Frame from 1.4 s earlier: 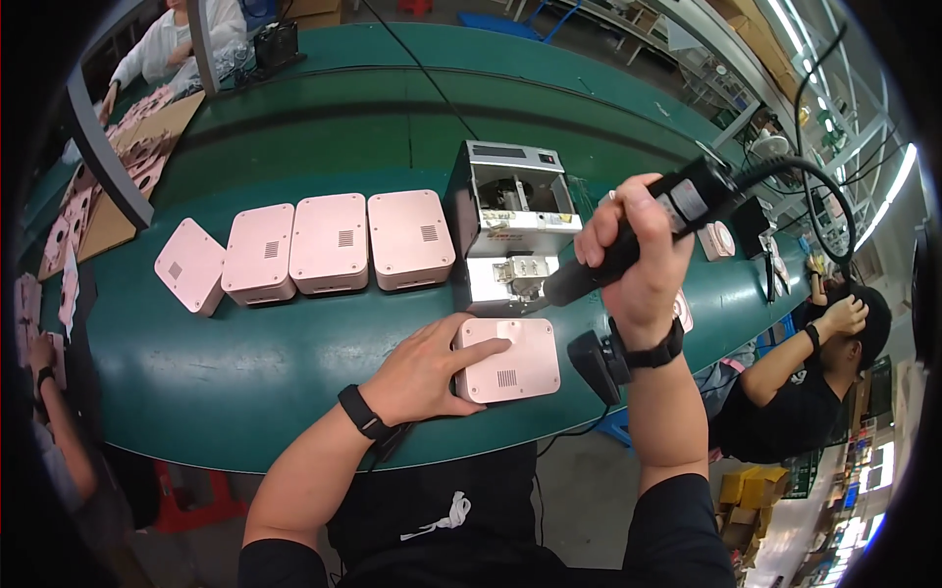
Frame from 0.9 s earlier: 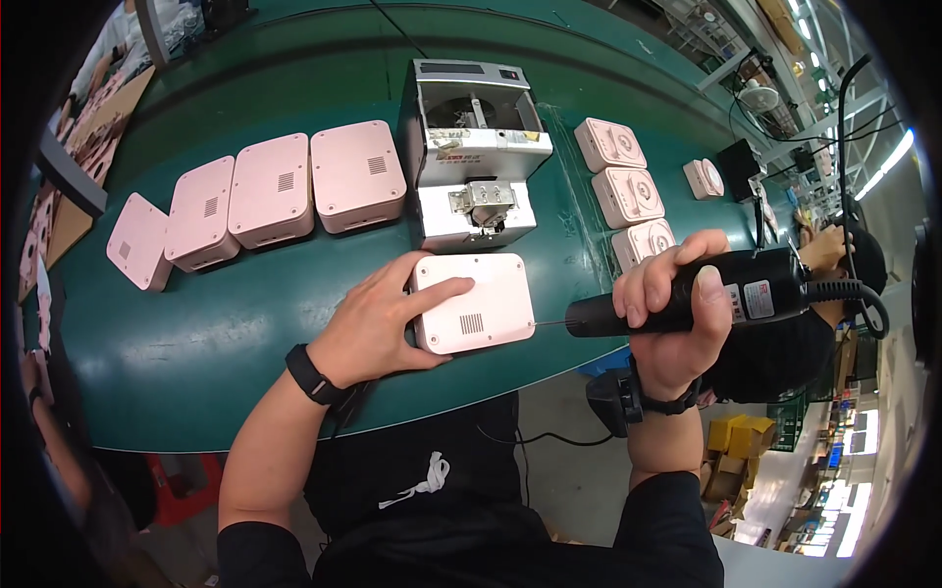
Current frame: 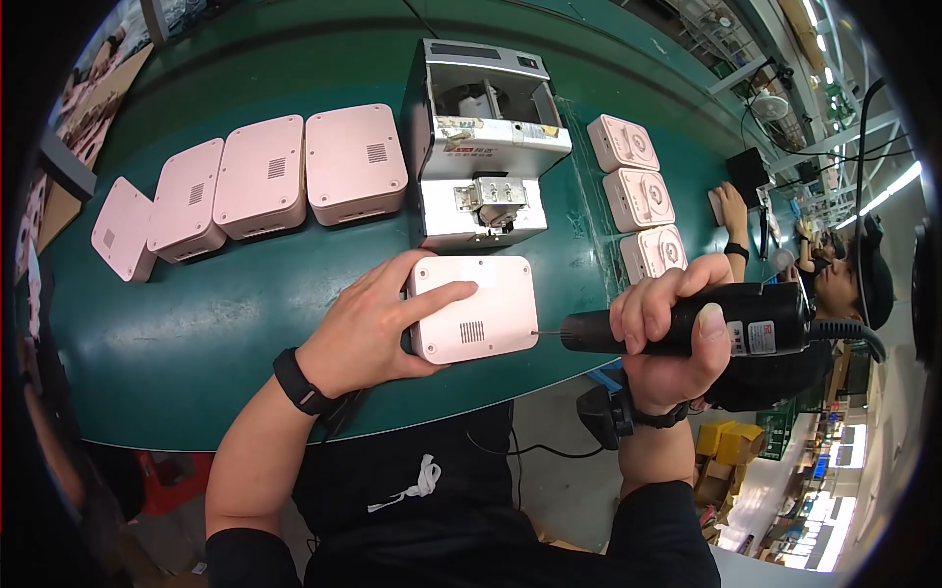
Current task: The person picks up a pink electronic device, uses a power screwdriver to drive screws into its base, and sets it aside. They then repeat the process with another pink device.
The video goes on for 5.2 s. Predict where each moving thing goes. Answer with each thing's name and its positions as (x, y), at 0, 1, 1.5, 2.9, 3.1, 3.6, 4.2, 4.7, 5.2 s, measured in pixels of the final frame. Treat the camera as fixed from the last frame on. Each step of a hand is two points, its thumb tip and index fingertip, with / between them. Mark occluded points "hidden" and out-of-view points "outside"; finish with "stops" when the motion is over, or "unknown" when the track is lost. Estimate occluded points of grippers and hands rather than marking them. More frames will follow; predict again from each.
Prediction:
black power screwdriver: (689, 323) (709, 184) (687, 289) (638, 358) (688, 276) (676, 163) (625, 380) (481, 434) (443, 460)
right hand: (716, 316)/(690, 281) (722, 132)/(690, 120) (733, 252)/(687, 218) (672, 386)/(647, 300) (752, 253)/(703, 205) (689, 109)/(657, 102) (730, 411)/(674, 278) (490, 526)/(523, 367) (440, 565)/(469, 423)

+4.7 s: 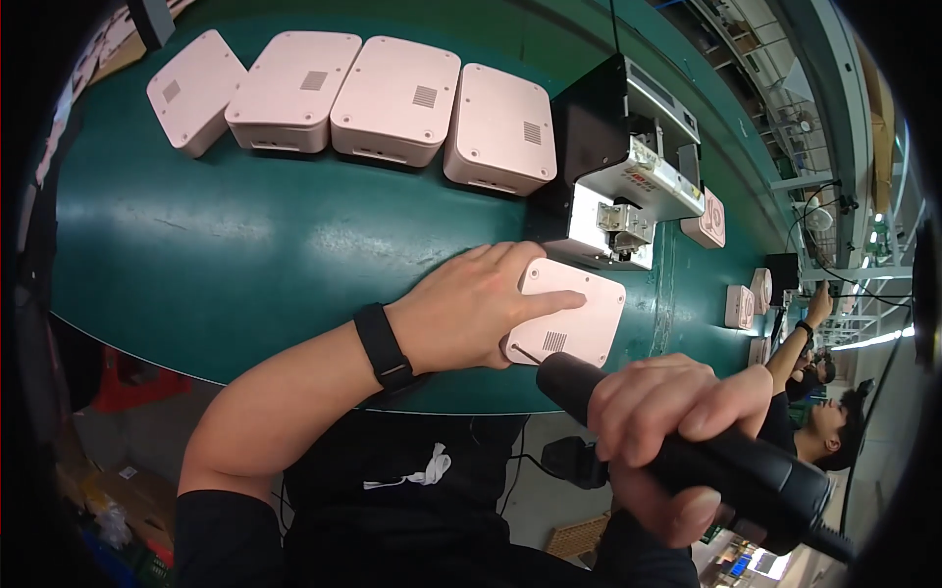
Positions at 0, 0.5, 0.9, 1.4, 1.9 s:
pink electronic device: (565, 315) (569, 318) (574, 316) (659, 363) (733, 281)
black power screwdriver: (680, 445) (654, 467) (698, 496) (668, 507) (669, 495)
left hand: (515, 349)/(581, 301) (512, 350)/(582, 302) (515, 362)/(574, 292) (640, 335)/(610, 329) (675, 324)/(633, 314)
right hand: (687, 521)/(718, 396) (628, 565)/(689, 434) (686, 568)/(719, 479) (631, 509)/(670, 480) (645, 494)/(668, 460)

